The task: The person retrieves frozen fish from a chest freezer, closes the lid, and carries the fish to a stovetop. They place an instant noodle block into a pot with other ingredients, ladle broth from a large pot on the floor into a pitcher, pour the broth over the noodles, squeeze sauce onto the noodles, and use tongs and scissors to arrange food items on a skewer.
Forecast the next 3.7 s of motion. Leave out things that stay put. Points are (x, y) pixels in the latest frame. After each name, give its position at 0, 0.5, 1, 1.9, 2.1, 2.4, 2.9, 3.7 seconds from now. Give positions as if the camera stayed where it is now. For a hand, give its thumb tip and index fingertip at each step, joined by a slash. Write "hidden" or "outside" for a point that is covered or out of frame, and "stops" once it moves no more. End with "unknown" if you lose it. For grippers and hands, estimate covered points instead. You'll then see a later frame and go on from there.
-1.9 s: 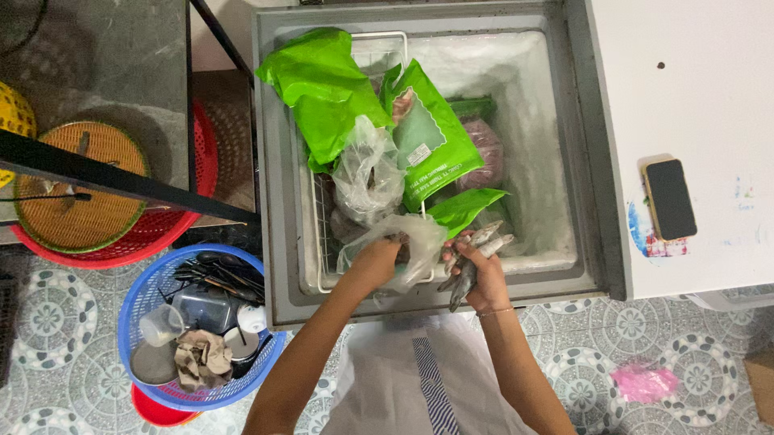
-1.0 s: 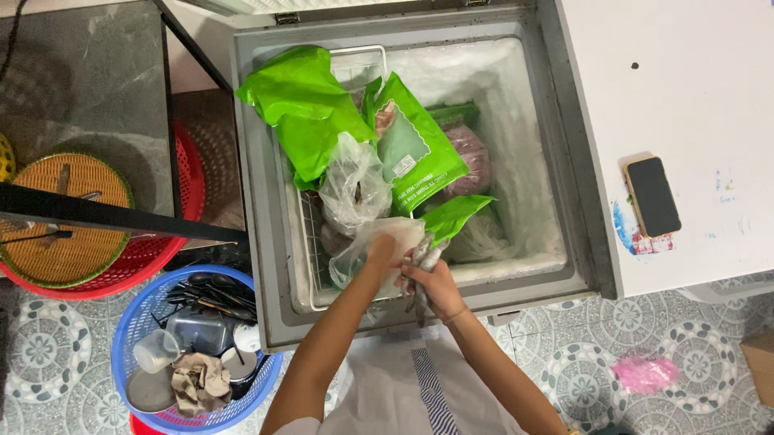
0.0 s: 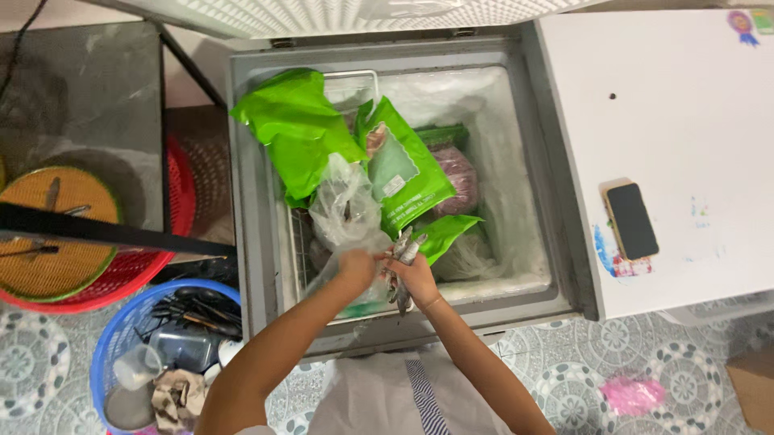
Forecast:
bunch of gray frozen fish: (404, 260) (386, 261) (369, 256) (396, 258) (397, 257) (397, 256) (396, 249) (393, 246)
clear zip bag with green seal: (357, 280) (352, 275) (341, 276) (359, 277) (359, 275) stops
left hand: (371, 266)/(370, 264) (350, 287)/(346, 282) (337, 282)/(333, 277) (365, 291)/(364, 277) (364, 292)/(365, 275) (361, 291)/(363, 275) (372, 289)/(369, 272) (361, 281)/(349, 292)
right hand: (385, 258)/(386, 250) (363, 266)/(367, 265) (345, 264)/(351, 254) (375, 258)/(382, 255) (377, 259)/(386, 258) (376, 259)/(386, 256) (375, 250)/(387, 247) (375, 251)/(379, 253)

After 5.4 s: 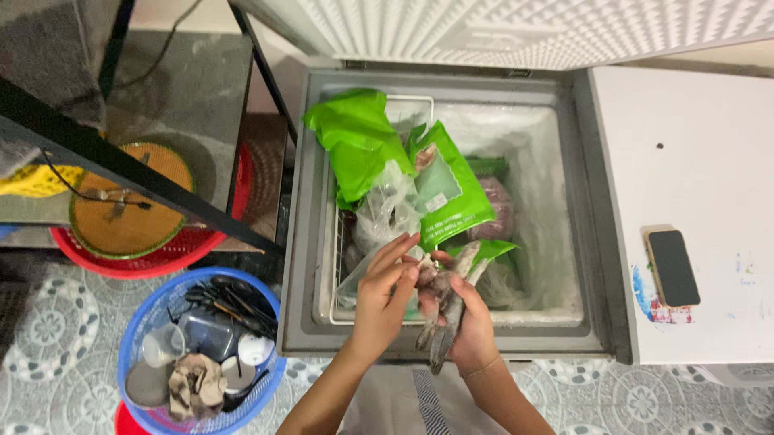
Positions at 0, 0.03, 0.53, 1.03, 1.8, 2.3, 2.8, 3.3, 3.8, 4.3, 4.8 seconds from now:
bunch of gray frozen fish: (450, 304) (448, 303) (473, 296) (549, 368) outside (565, 432) (518, 367) (498, 349) (495, 350) (495, 351) (488, 350)
small frozen squid pieces: (429, 280) (430, 278) (458, 265) (536, 334) (559, 426) (539, 404) (499, 340) (480, 326) (481, 324) (478, 326) (471, 325)
white chest freezer lid: (472, 30) (472, 30) (472, 30) (531, 66) (433, 202) (494, 184) (470, 92) (451, 17) stops
plain green plastic bag: (357, 141) (357, 141) (357, 141) (357, 141) (357, 141) (357, 141) (357, 141) (357, 143) (359, 141) (341, 150) (343, 148)
left hand: (414, 272)/(419, 270) (416, 268)/(419, 264) (623, 25)/outside (670, 176)/(642, 93) (449, 365)/(427, 350) (534, 302)/(478, 264) unknown
right hand: (458, 277)/(438, 254) (458, 273)/(437, 251) (487, 265)/(471, 247) (569, 338)/(550, 317) (592, 428)/(563, 405) (569, 405)/(543, 387) (527, 341)/(508, 325) (502, 330)/(490, 315) (504, 330)/(491, 314) (501, 330)/(489, 314) (493, 327)/(480, 312)

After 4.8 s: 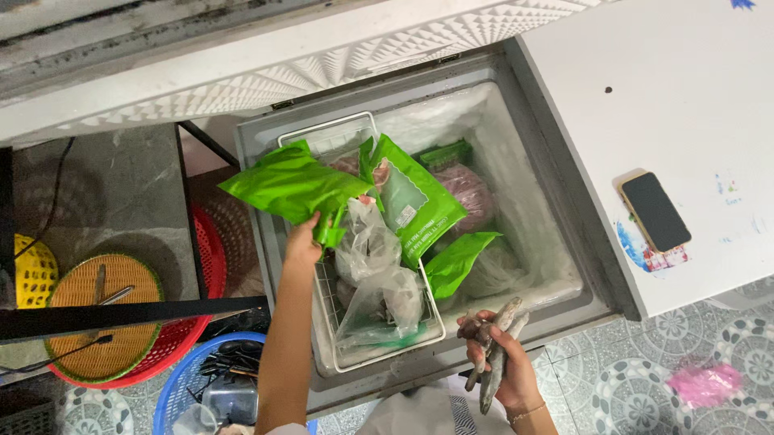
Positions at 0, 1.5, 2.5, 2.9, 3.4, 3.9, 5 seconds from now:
bunch of gray frozen fish: (497, 353) (631, 345) (539, 329) (528, 339) (525, 341) (531, 336) (536, 329)
small frozen squid pieces: (474, 332) (604, 322) (514, 309) (503, 317) (502, 319) (504, 315) (510, 309)
plain green plastic bag: (298, 190) (498, 255) (506, 254) stops
green printed bag with window: (411, 198) (411, 198) (411, 198) (411, 198) (411, 198) (403, 180) (372, 201)
left hand: (318, 204)/(317, 198) (492, 259)/(496, 260) (391, 246)/(366, 211) (389, 230)/(361, 205) (384, 221)/(350, 209) (432, 217)/(414, 183) (401, 234)/(375, 211)
right hand: (495, 328)/(480, 315) (632, 322)/(611, 309) (536, 303)/(516, 293) (524, 313)/(507, 300) (522, 317)/(508, 304) (527, 313)/(510, 300) (531, 306)/(514, 294)

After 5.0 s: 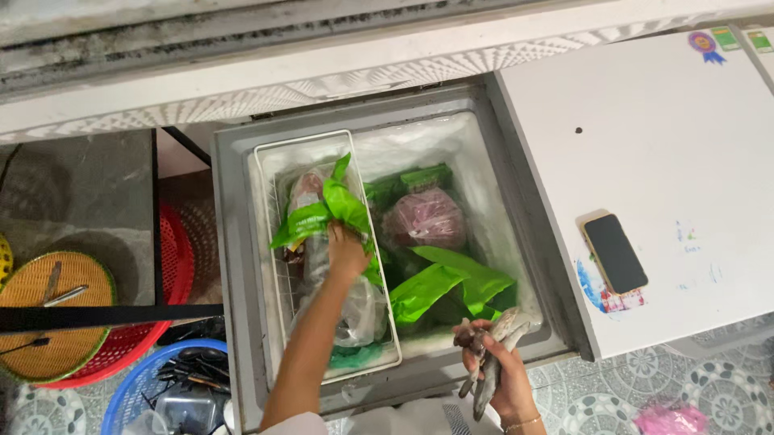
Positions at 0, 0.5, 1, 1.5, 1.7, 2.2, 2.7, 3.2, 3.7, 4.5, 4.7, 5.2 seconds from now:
bunch of gray frozen fish: (491, 361) (480, 364) (459, 361) (447, 365) (456, 379) (450, 355) (513, 414) outside outside outside outside outside
small frozen squid pieces: (468, 338) (457, 343) (436, 338) (423, 343) (435, 356) (425, 334) (483, 389) outside outside outside outside outside
white chest freezer lid: (339, 60) (339, 60) (339, 60) (339, 60) (339, 60) (339, 60) (379, 84) (382, 261) (381, 385) hidden hidden hidden
clear zip bag with green seal: (354, 317) (354, 317) (354, 317) (348, 312) (349, 310) (338, 331) (338, 331) hidden hidden hidden hidden hidden
crumpled translucent plastic bag: (317, 263) (319, 259) (321, 257) (322, 255) (326, 253) (338, 290) (382, 422) hidden hidden hidden hidden hidden
left hand: (373, 253)/(350, 227) (358, 209)/(342, 184) (355, 238)/(345, 215) (369, 296)/(358, 258) (367, 282)/(356, 249) (351, 276)/(342, 234) (443, 256)/(327, 248) (432, 405)/(395, 399) outside outside outside outside
right hand: (487, 338)/(474, 324) (475, 342)/(464, 327) (455, 337)/(445, 324) (440, 343)/(429, 329) (450, 354)/(440, 339) (446, 333)/(430, 321) (511, 386)/(490, 371) outside outside outside outside outside

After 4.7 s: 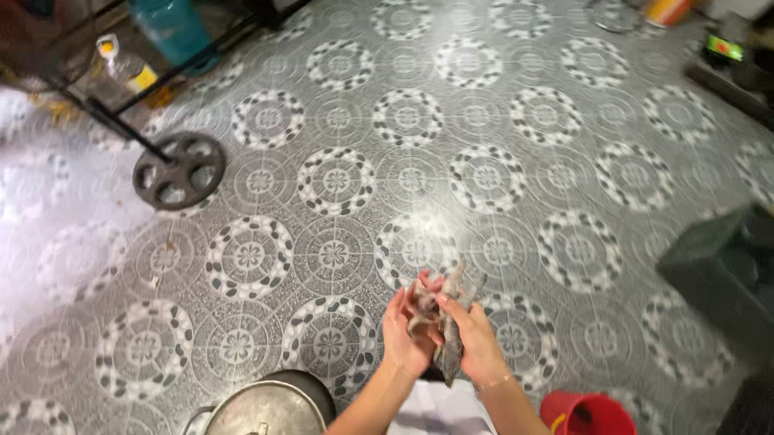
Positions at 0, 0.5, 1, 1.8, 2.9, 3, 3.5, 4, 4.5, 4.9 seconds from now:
bunch of gray frozen fish: (452, 326) (365, 83) outside outside outside outside outside outside outside outside
small frozen squid pieces: (423, 304) (344, 108) outside outside outside outside outside outside outside outside
left hand: (400, 288)/(424, 273) (331, 102)/(353, 91) outside outside outside outside outside outside outside outside
right hand: (441, 295)/(434, 288) (364, 81)/(357, 86) outside outside outside outside outside outside outside outside

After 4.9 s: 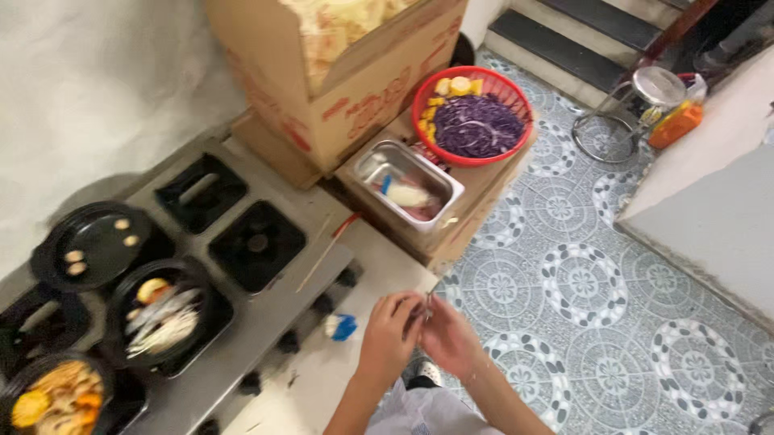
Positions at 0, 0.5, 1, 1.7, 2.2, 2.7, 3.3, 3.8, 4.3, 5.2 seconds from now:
small frozen squid pieces: (423, 311) (415, 212) hidden hidden hidden hidden hidden hidden hidden hidden
cardboard noodle box: (345, 66) (345, 66) (345, 66) (349, 58) (345, 68) outside stops
yellow instant noodle packet: hidden hidden hidden hidden (362, 59) outside (501, 56) (504, 13) (536, 1) (537, 5)
left hand: (418, 322)/(418, 299) (413, 217)/(412, 203) (399, 95)/(404, 66) (410, 122)/(393, 103) (360, 85)/(356, 84) outside outside (504, 43)/(487, 27) (537, 60)/(535, 32) unknown
right hand: (435, 297)/(415, 295) (418, 204)/(408, 201) (453, 86)/(453, 98) (390, 61)/(371, 61) (377, 61)/(371, 57) outside (481, 27)/(458, 38) outside outside outside

